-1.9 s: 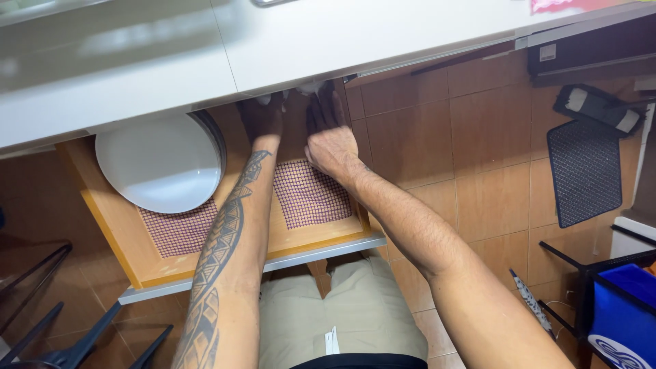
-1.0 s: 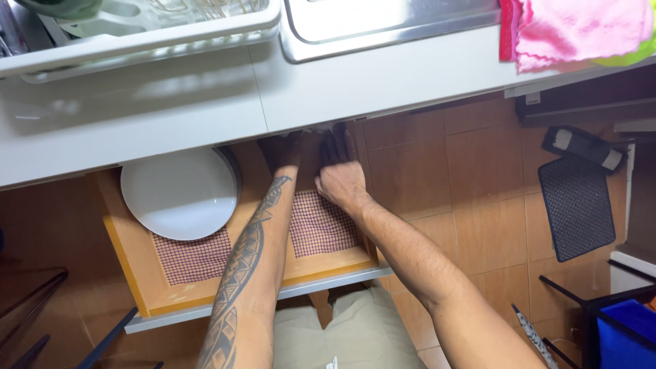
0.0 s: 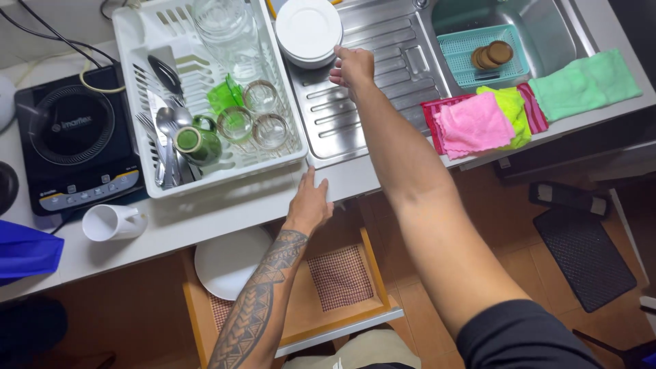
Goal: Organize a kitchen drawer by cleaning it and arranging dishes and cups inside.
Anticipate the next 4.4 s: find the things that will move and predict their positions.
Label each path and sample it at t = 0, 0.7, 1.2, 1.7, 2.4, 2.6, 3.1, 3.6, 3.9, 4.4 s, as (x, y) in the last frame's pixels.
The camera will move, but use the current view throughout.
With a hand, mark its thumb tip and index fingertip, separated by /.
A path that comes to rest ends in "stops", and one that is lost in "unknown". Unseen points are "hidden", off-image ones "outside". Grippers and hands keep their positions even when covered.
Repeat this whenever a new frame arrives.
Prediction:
stack of small white saucers: (309, 27) (313, 27) (318, 27) (331, 165) (318, 312) (321, 305) (322, 307) (307, 321) (299, 325) (296, 328)
left hand: (331, 204)/(324, 179) (331, 210)/(325, 177) (329, 212)/(324, 178) (304, 196)/(305, 186) (301, 311)/(301, 293) (303, 308)/(302, 290) (304, 310)/(300, 294) (293, 324)/(286, 299) (283, 325)/(275, 300) (273, 323)/(272, 303)
right hand: (334, 48)/(337, 56) (331, 51)/(328, 54) (339, 52)/(336, 53) (367, 171)/(368, 176) (345, 304)/(347, 305) (346, 300)/(346, 297) (346, 300)/(347, 283) (333, 310)/(339, 308) (328, 319)/(329, 319) (325, 329)/(326, 328)

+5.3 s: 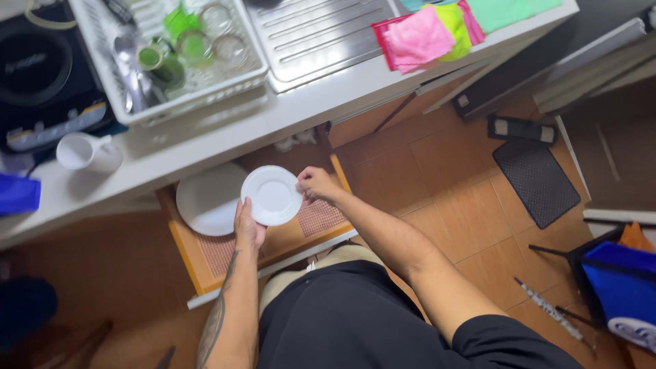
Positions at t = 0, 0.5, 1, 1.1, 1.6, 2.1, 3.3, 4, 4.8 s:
stack of small white saucers: (272, 195) (277, 187) (274, 188) (275, 187) (282, 197) (286, 196) (286, 166) (276, 172) (290, 178)
left hand: (248, 196)/(252, 187) (249, 191)/(258, 187) (236, 190)/(263, 190) (238, 190)/(266, 193) (262, 201)/(266, 194) (274, 206)/(269, 192) (281, 179)/(275, 172) (271, 185)/(263, 176) (282, 189)/(276, 178)
right hand: (297, 185)/(298, 183) (296, 179)/(295, 180) (293, 175)/(292, 175) (295, 175)/(293, 175) (298, 185)/(293, 181) (307, 197)/(304, 184) (326, 212)/(327, 208) (330, 210)/(329, 209) (320, 192)/(324, 184)

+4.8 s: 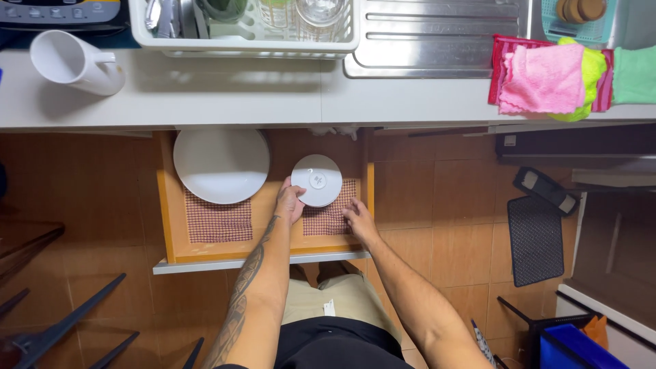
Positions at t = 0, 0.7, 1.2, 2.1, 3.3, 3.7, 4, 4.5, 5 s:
stack of small white saucers: (316, 180) (311, 191) (238, 178) (230, 166) stops
left hand: (303, 190)/(301, 174) (296, 200)/(292, 181) (239, 182)/(208, 175) (227, 173)/(212, 168) (227, 173)/(220, 173) (226, 173)/(219, 172) (227, 172)/(220, 172) (228, 172)/(220, 172) (225, 171)/(200, 161)
right hand: (344, 210)/(350, 200) (324, 193)/(333, 177) (254, 178)/(263, 168) (243, 172)/(254, 170) (240, 172)/(252, 168) (239, 171)/(251, 164) (241, 171)/(252, 166) (244, 171)/(254, 165) (244, 176)/(256, 169)

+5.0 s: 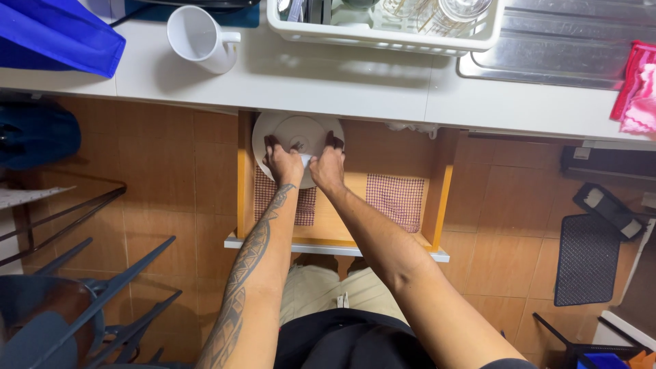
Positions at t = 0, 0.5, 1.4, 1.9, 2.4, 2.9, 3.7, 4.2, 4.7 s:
small white bowl: hidden hidden hidden outside outside outside (491, 173) (383, 226) (378, 210)
stack of larger white bowls: hidden hidden hidden outside outside outside (489, 174) (382, 226) (358, 213)
left hand: (293, 150)/(270, 136) (292, 157)/(269, 152) (335, 161)/(323, 147) (446, 138)/(442, 92) (445, 140)/(445, 88) (444, 142)/(443, 90) (442, 158)/(448, 148) (350, 209)/(351, 190) (326, 204)/(327, 191)
right hand: (314, 158)/(324, 151) (315, 155)/(327, 149) (360, 156)/(359, 177) (535, 58)/(542, 44) outside outside (483, 217)/(486, 211) (397, 219)/(407, 194) (400, 197)/(396, 197)

